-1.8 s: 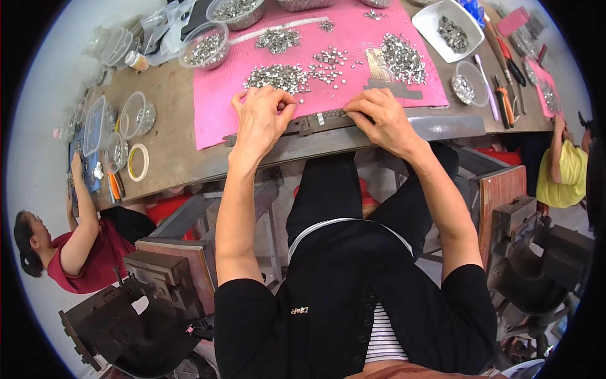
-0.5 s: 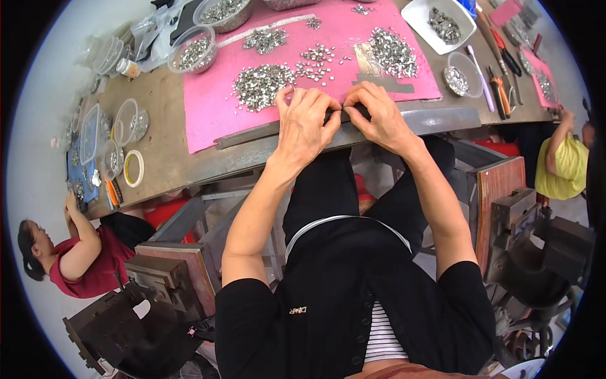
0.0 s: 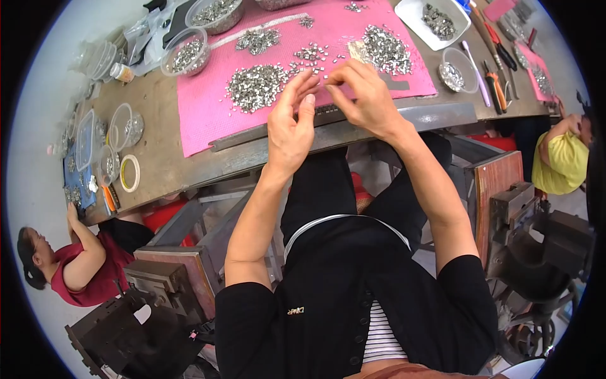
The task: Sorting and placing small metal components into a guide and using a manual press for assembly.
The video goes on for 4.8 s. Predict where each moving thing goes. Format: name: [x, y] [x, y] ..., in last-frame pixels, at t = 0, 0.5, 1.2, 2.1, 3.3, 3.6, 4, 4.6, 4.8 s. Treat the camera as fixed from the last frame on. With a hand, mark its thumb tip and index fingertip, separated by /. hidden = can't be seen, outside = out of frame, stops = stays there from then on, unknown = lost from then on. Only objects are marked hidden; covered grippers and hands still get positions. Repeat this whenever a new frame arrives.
left hand: [313, 94]/[309, 69] [257, 93]/[252, 74] [303, 68]/[303, 63] [305, 70]/[302, 66] [307, 113]/[306, 108] [308, 117]/[307, 111] [306, 113]/[307, 107] [300, 85]/[300, 81] [305, 77]/[307, 72]
right hand: [330, 88]/[333, 83] [326, 77]/[319, 66] [337, 73]/[332, 67] [324, 86]/[327, 81] [324, 115]/[323, 107] [332, 93]/[329, 88] [311, 82]/[313, 76] [313, 78]/[317, 74] [317, 81]/[319, 79]

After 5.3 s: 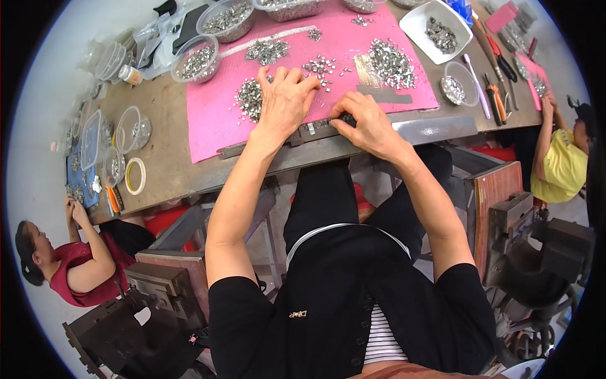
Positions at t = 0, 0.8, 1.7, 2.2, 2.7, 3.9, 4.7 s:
left hand: [314, 92]/[314, 86] [315, 127]/[312, 122] [330, 123]/[315, 108] [324, 117]/[317, 99] [318, 103]/[311, 98] [311, 95]/[308, 92] [334, 123]/[333, 115]
right hand: [335, 122]/[337, 115] [335, 97]/[338, 93] [341, 89]/[333, 76] [351, 105]/[342, 97] [338, 92]/[338, 83] [332, 86]/[333, 82] [349, 125]/[349, 118]

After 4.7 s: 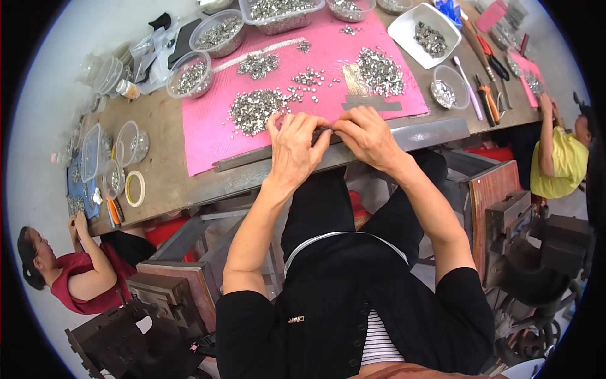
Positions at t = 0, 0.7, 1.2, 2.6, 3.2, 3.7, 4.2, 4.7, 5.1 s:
long dark metal guide bar: [294, 144] [294, 144] [294, 144] [350, 134] [350, 136] [351, 141] [353, 136] stops
strip of silver metal links: [327, 131] [326, 132] [330, 131] [335, 131] [331, 136] [333, 142] [334, 136] stops
left hand: [326, 133]/[324, 125] [300, 93]/[295, 90] [339, 129]/[336, 124] [332, 140]/[333, 117] [331, 145]/[327, 121] [334, 151]/[328, 128] [332, 145]/[327, 121] [332, 144]/[326, 119] unknown
right hand: [341, 134]/[340, 127] [327, 87]/[331, 82] [346, 120]/[346, 119] [369, 122]/[371, 110] [378, 78]/[375, 75] [361, 32]/[359, 31] [343, 106]/[347, 100] [352, 113]/[350, 107] [350, 132]/[349, 125]

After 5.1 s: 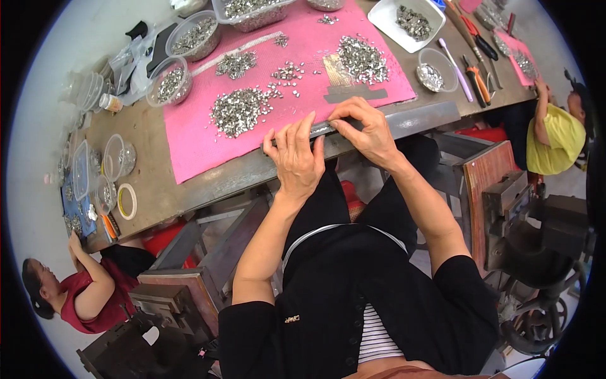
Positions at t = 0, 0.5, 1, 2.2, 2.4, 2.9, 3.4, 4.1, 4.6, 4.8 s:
right hand: [335, 124]/[334, 117] [340, 141]/[334, 125] [297, 41]/[291, 36] [324, 100]/[323, 93] [324, 101]/[324, 96] [331, 125]/[331, 120] [331, 135]/[330, 128] [290, 36]/[294, 34] [319, 95]/[322, 89] [322, 100]/[324, 94]

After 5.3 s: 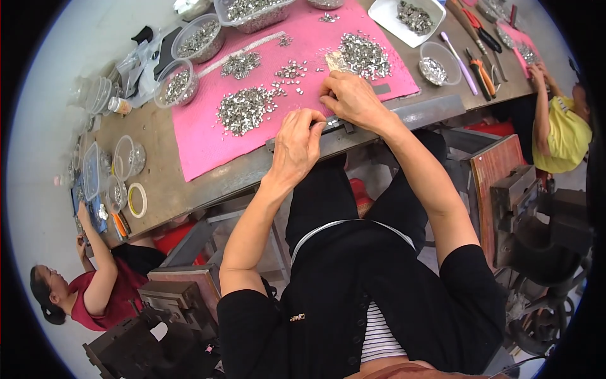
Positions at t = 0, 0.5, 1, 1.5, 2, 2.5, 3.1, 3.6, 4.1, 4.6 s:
strip of silver metal links: [327, 124] [317, 129] [312, 129] [322, 126] stops
left hand: [320, 124]/[318, 121] [323, 128]/[319, 119] [314, 137]/[305, 112] [314, 104]/[315, 85] [335, 98]/[346, 78] [340, 88]/[336, 82] [336, 84]/[333, 79] [312, 115]/[307, 111] [313, 123]/[312, 120] [318, 124]/[315, 121]
right hand: [323, 97]/[326, 91] [333, 116]/[334, 114] [325, 125]/[326, 119] [347, 113]/[338, 98] [359, 107]/[353, 96] [367, 103]/[364, 97] [356, 81]/[353, 75] [341, 89]/[344, 86] [351, 83]/[353, 78] [346, 86]/[347, 84]

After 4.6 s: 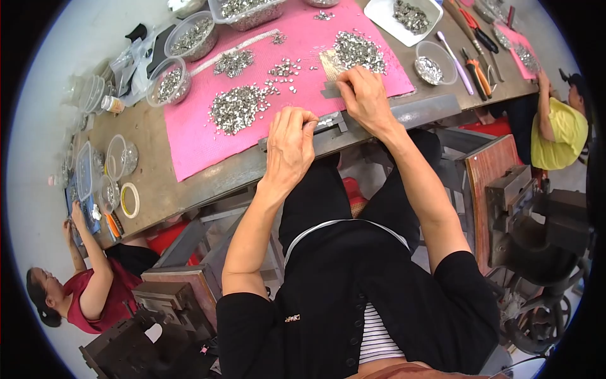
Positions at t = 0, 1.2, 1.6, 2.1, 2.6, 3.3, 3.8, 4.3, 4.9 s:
left hand: [312, 122]/[308, 119] [313, 129]/[310, 122] [312, 132]/[309, 121] [311, 130]/[308, 117] [311, 132]/[308, 117] [309, 134]/[304, 116] [309, 133]/[306, 116] [310, 135]/[306, 116] [245, 71]/[237, 57]
right hand: [340, 84]/[341, 82] [328, 119]/[332, 115] [327, 131]/[326, 119] [350, 90]/[351, 88] [345, 93]/[344, 90] [325, 119]/[326, 113] [328, 118]/[328, 113] [331, 131]/[326, 121] [251, 62]/[250, 52]

